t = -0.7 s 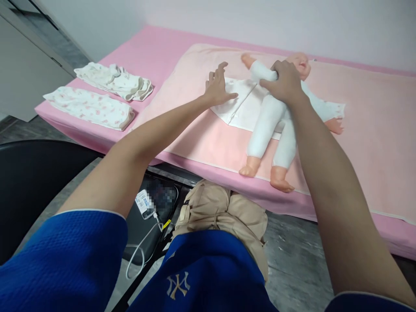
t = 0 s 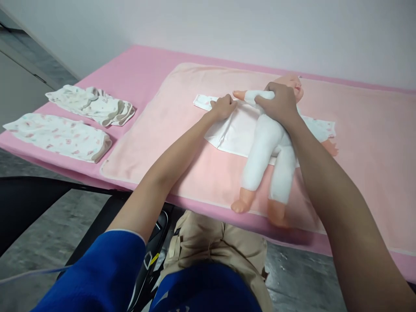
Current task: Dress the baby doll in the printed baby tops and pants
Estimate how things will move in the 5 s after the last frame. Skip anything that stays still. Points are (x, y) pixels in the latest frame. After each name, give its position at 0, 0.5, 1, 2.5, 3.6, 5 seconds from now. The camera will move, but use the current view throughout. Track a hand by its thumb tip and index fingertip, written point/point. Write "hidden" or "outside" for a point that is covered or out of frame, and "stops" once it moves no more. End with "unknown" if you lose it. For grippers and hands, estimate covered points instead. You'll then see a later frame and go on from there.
baby doll with white body: (276, 132) (270, 134) (261, 125) (247, 127) (268, 126) (268, 126)
pink-printed white baby top: (244, 128) (237, 128) (227, 123) (271, 137) (252, 123) (258, 122)
left hand: (235, 102)/(233, 105) (239, 90)/(235, 94) (240, 78)/(236, 84) (294, 107)/(280, 108) (212, 120)/(205, 122) (230, 105)/(225, 97)
right hand: (257, 97)/(263, 100) (264, 102)/(258, 97) (285, 114)/(280, 100) (298, 119)/(303, 118) (289, 146)/(297, 150) (301, 119)/(306, 110)

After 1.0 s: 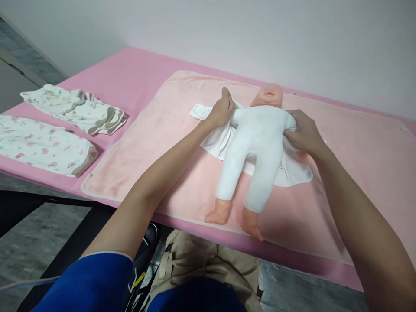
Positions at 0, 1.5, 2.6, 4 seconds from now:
baby doll with white body: (259, 140) (245, 142) (266, 142) (266, 142)
pink-printed white baby top: (226, 139) (268, 153) (251, 140) (256, 137)
left hand: (240, 95)/(235, 99) (291, 127)/(278, 125) (210, 133)/(202, 134) (229, 119)/(224, 110)
right hand: (282, 132)/(278, 118) (294, 137)/(298, 136) (286, 163)/(293, 168) (297, 137)/(301, 128)

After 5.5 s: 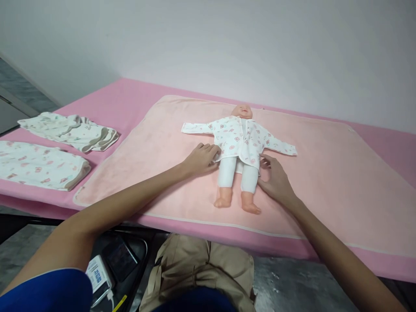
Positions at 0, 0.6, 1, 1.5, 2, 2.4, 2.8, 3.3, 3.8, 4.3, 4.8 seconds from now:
pink-printed white baby top: (239, 140) (239, 140) (239, 138) (239, 151) stops
pink-printed white baby pants: (40, 166) (40, 166) (40, 166) (40, 166) outside outside outside hidden hidden (329, 201) (285, 149)
left hand: (215, 163)/(217, 156) (237, 161)/(234, 153) (233, 158)/(233, 155) (209, 165)/(205, 154) (84, 174)/(62, 179) (15, 264)/outside outside outside unknown
right hand: (257, 174)/(260, 157) (241, 164)/(246, 161) (243, 165)/(246, 159) (247, 209)/(248, 199) (254, 302)/(252, 296) (236, 300)/(223, 281) outside/(243, 288) outside unknown

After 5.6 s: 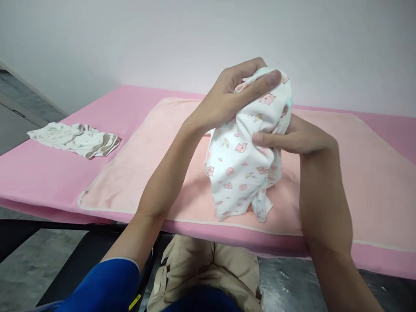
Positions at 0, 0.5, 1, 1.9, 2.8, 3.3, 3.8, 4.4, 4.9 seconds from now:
pink-printed white baby pants: (248, 147) (269, 138) (267, 140) (250, 197) (241, 209) (243, 195) (247, 194) (246, 195) (243, 194)
left hand: (289, 66)/(255, 96) (271, 112)/(262, 119) (270, 119)/(263, 115) (237, 203)/(251, 172) (220, 190)/(225, 190) (232, 194)/(230, 176) (254, 184)/(254, 181) (254, 184)/(251, 176) (248, 171)/(247, 172)
right hand: (253, 143)/(246, 129) (266, 116)/(257, 122) (269, 148)/(257, 134) (263, 188)/(245, 176) (233, 190)/(228, 191) (241, 188)/(240, 180) (263, 159)/(255, 176) (254, 170)/(247, 172) (255, 196)/(249, 193)

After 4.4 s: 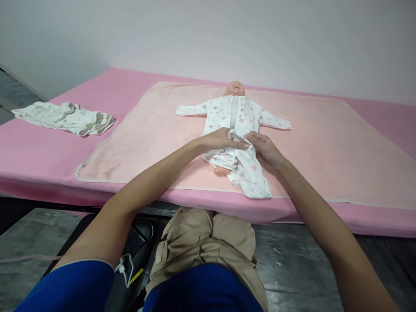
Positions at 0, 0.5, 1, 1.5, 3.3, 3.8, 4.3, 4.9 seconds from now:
pink-printed white baby pants: (240, 161) (237, 160) (241, 166) (238, 160) (235, 153) stops
left hand: (247, 149)/(245, 146) (242, 135)/(241, 142) (243, 149)/(241, 149) (245, 147)/(244, 153) (242, 156)/(239, 152) (244, 166)/(239, 154) (241, 153)/(236, 150) (240, 150)/(236, 152)
right hand: (247, 134)/(241, 140) (248, 156)/(243, 159) (243, 166)/(233, 149) (244, 140)/(239, 137) (240, 150)/(238, 149) (241, 164)/(238, 155) (238, 163)/(242, 157) unknown

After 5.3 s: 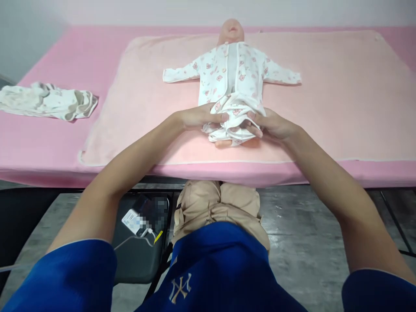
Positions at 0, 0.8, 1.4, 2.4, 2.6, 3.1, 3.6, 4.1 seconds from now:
pink-printed white baby pants: (234, 120) (244, 140) (252, 140) (247, 120) (245, 121) (236, 127) stops
left hand: (233, 120)/(232, 124) (235, 133)/(248, 127) (243, 136)/(252, 128) (242, 124)/(251, 104) (244, 126)/(246, 108) (227, 91)/(218, 87) (172, 87)/(167, 93) (231, 123)/(229, 122)
right hand: (242, 113)/(245, 118) (245, 147)/(252, 144) (263, 147)/(269, 139) (260, 126)/(265, 111) (255, 123)/(256, 116) (237, 98)/(246, 91) (291, 95)/(295, 98) (234, 116)/(239, 127)

